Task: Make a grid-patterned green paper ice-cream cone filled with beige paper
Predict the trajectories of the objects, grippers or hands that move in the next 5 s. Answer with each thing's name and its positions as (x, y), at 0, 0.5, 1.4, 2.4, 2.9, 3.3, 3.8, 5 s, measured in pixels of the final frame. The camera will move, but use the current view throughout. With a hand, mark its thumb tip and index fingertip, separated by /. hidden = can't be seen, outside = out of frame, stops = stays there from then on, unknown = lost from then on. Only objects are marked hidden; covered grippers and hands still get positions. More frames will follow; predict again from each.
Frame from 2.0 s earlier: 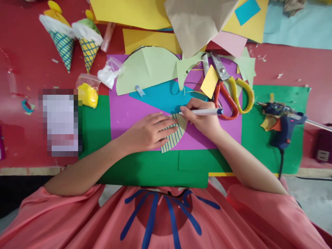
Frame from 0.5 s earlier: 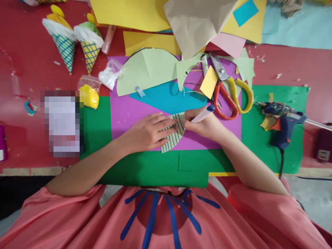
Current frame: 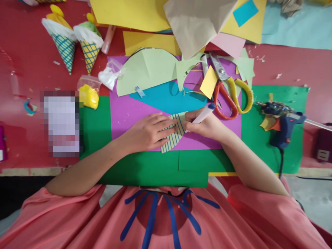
white marker with blue end: (201, 118) (207, 111) (203, 112) (209, 109) (207, 109) (205, 109) (204, 111) (208, 109)
right hand: (185, 124)/(196, 127) (182, 107)/(191, 115) (183, 112)/(194, 119) (186, 115)/(196, 121) (185, 106)/(194, 115) (185, 108)/(196, 115) (188, 114)/(199, 118) (188, 106)/(200, 113)

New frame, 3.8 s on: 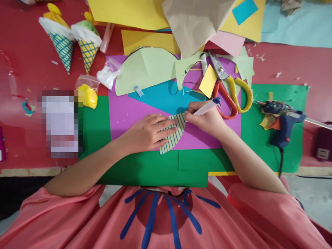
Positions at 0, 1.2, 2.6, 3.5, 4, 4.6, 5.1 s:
white marker with blue end: (204, 110) (208, 108) (217, 104) (191, 114) (190, 114) (212, 107) (204, 110)
light green paper sector with blue lines: (170, 132) (170, 132) (168, 132) (167, 133) (167, 120) (170, 121) (167, 124)
small clear marker cap: (139, 91) (139, 91) (142, 97) (147, 100) (148, 99) stops
left hand: (167, 140)/(177, 130) (167, 140)/(177, 129) (140, 98)/(148, 93) (154, 97)/(160, 89) (152, 100)/(161, 91) (172, 131)/(181, 113) (164, 135)/(179, 125)
right hand: (187, 113)/(199, 118) (188, 105)/(199, 113) (203, 94)/(197, 107) (177, 125)/(174, 108) (176, 122)/(178, 109) (210, 95)/(195, 94) (190, 105)/(190, 108)

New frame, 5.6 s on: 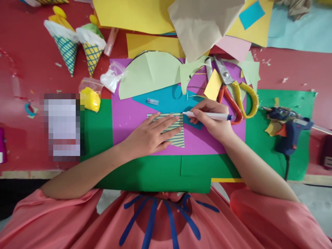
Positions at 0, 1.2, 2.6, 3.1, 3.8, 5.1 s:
white marker with blue end: (207, 116) (207, 120) (206, 122) (206, 126) (205, 129) (209, 117)
light green paper sector with blue lines: (170, 128) (170, 128) (168, 122) (168, 121) (168, 122) (175, 131)
left hand: (169, 141)/(181, 129) (170, 141)/(177, 125) (169, 135)/(176, 118) (169, 135)/(176, 118) (169, 135)/(175, 118) (170, 142)/(180, 130)
right hand: (193, 110)/(192, 113) (192, 117)/(193, 122) (190, 118)/(192, 125) (189, 124)/(197, 132) (190, 130)/(198, 137) (194, 111)/(195, 119)

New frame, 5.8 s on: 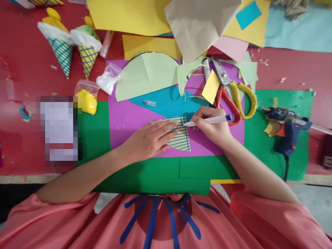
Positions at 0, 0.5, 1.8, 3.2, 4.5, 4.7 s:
light green paper sector with blue lines: (174, 132) (170, 125) (170, 124) (166, 120) (175, 131) (175, 131)
left hand: (169, 144)/(179, 132) (165, 137)/(174, 123) (165, 137)/(174, 123) (165, 138)/(175, 125) (167, 144)/(178, 134) (167, 144)/(179, 134)
right hand: (193, 118)/(197, 126) (190, 114)/(192, 121) (190, 121)/(197, 130) (191, 122)/(200, 130) (190, 112)/(191, 117) (189, 112)/(190, 117)

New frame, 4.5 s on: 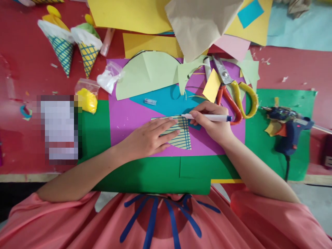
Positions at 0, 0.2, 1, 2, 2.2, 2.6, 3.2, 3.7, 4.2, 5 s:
white marker with blue end: (207, 117) (206, 117) (206, 119) (207, 122) (207, 123) (206, 126) (207, 120) (206, 122) (207, 124) (213, 118)
light green paper sector with blue lines: (175, 131) (175, 131) (175, 130) (175, 131) (175, 131) (175, 131) (171, 121) (171, 121) (171, 121) (173, 125)
left hand: (167, 143)/(179, 133) (167, 143)/(179, 133) (167, 143)/(179, 133) (168, 143)/(178, 131) (168, 143)/(178, 131) (168, 143)/(177, 131) (165, 136)/(176, 123) unknown
right hand: (191, 111)/(191, 117) (190, 112)/(191, 117) (191, 114)/(194, 121) (192, 119)/(198, 127) (191, 121)/(198, 128) (191, 124)/(199, 132) (191, 115)/(194, 123) (190, 119)/(196, 127) (191, 123)/(200, 131) (195, 115)/(199, 124)

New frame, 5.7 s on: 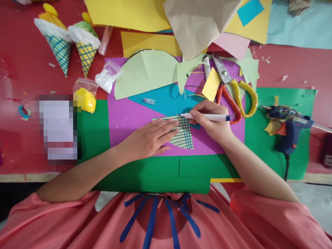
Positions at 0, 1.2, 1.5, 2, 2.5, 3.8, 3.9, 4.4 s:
white marker with blue end: (205, 116) (206, 119) (206, 121) (206, 118) (205, 119) (206, 124) (206, 124) (205, 127)
light green paper sector with blue lines: (176, 131) (176, 131) (176, 131) (174, 123) stops
left hand: (168, 146)/(178, 132) (168, 144)/(178, 131) (169, 145)/(178, 132) (166, 139)/(177, 124) stops
right hand: (190, 112)/(192, 116) (190, 116)/(196, 123) (190, 119)/(197, 126) (189, 113)/(193, 119) (189, 115)/(193, 122) (191, 123)/(201, 131) (190, 123)/(202, 131) (191, 127)/(201, 134)

